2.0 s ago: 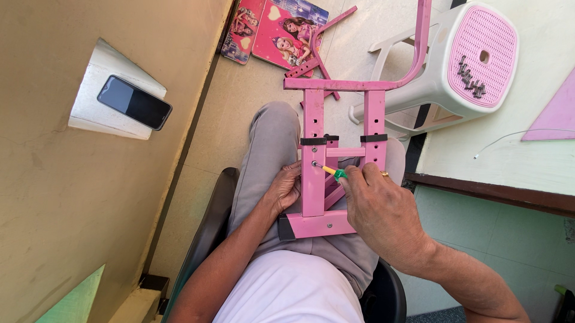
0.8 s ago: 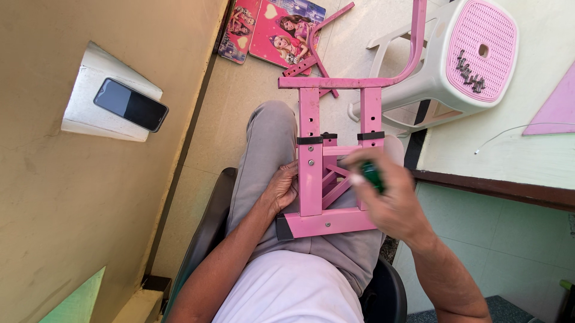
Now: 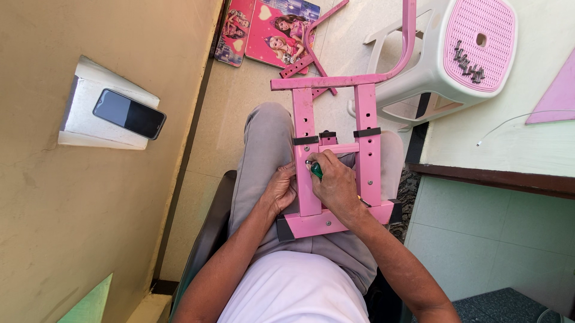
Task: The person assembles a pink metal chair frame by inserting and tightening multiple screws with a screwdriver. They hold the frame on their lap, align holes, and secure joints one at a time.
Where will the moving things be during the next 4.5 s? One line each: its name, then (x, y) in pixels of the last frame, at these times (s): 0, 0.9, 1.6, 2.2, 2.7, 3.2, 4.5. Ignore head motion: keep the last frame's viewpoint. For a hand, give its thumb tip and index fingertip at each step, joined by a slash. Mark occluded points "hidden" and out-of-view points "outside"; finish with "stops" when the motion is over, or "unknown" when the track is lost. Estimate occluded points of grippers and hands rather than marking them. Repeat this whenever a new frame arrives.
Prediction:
pink metal chair frame: (338, 149) (332, 146) (330, 148) (321, 146) stops
green and yellow screwdriver: (318, 170) (311, 175) (308, 173) (350, 175) (359, 187) (365, 213) (365, 223)
silver bolt: (308, 162) (304, 162) (301, 164) (328, 162) (328, 178) (323, 196) (326, 199)
left hand: (303, 165)/(307, 160) (299, 164)/(302, 159) (296, 169)/(301, 168) (279, 184)/(287, 185) (286, 188)/(286, 186) (312, 192)/(315, 188) (327, 199)/(328, 190)
right hand: (309, 170)/(311, 159) (307, 169)/(309, 157) (309, 172)/(308, 161) (335, 165)/(341, 159) (340, 178)/(342, 172) (339, 199)/(342, 191) (351, 198)/(348, 203)

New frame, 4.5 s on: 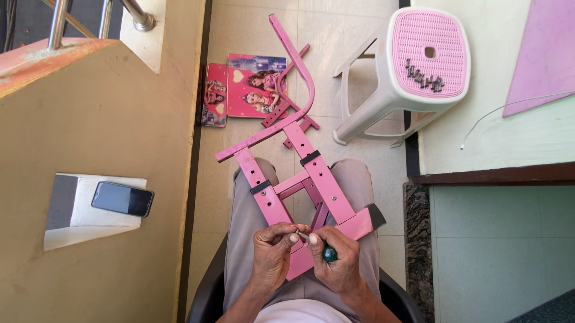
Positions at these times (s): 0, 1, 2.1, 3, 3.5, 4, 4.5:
pink metal chair frame: (291, 182) (291, 182) (291, 182) (291, 182) (286, 202) (294, 182) (296, 187)
green and yellow screwdriver: (330, 255) (331, 248) (335, 247) (453, 111) (422, 71) (432, 91) (394, 158)
silver bolt: (302, 235) (303, 231) (308, 237) (434, 93) hidden hidden hidden
left hand: (296, 237)/(294, 228) (295, 233)/(293, 224) (304, 240)/(301, 220) (255, 208)/(246, 199) (240, 209)/(229, 205) (256, 181)/(248, 179) (257, 183)/(257, 179)
right hand: (310, 234)/(312, 239) (303, 243)/(309, 230) (318, 235)/(308, 236) (434, 101)/(433, 102) (411, 72)/(419, 79) (417, 83)/(412, 91) (376, 143)/(370, 152)

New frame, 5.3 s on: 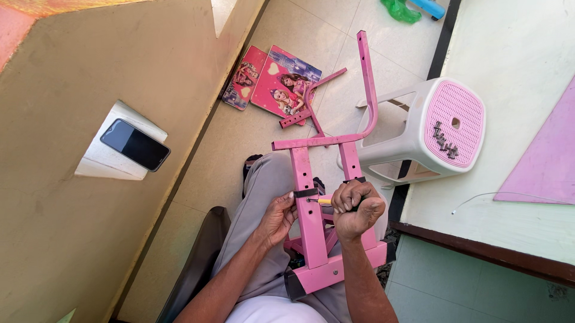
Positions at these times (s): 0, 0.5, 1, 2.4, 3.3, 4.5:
green and yellow screwdriver: (334, 203) (336, 201) (342, 206) (332, 199) (319, 206) (320, 199)
left hand: (294, 195)/(305, 194) (301, 204)/(307, 200) (300, 204)/(306, 199) stops
right hand: (378, 203)/(355, 204) (382, 195)/(360, 198) (328, 208)/(339, 198) (334, 199)/(342, 209) (339, 208)/(345, 201) (339, 202)/(345, 196)

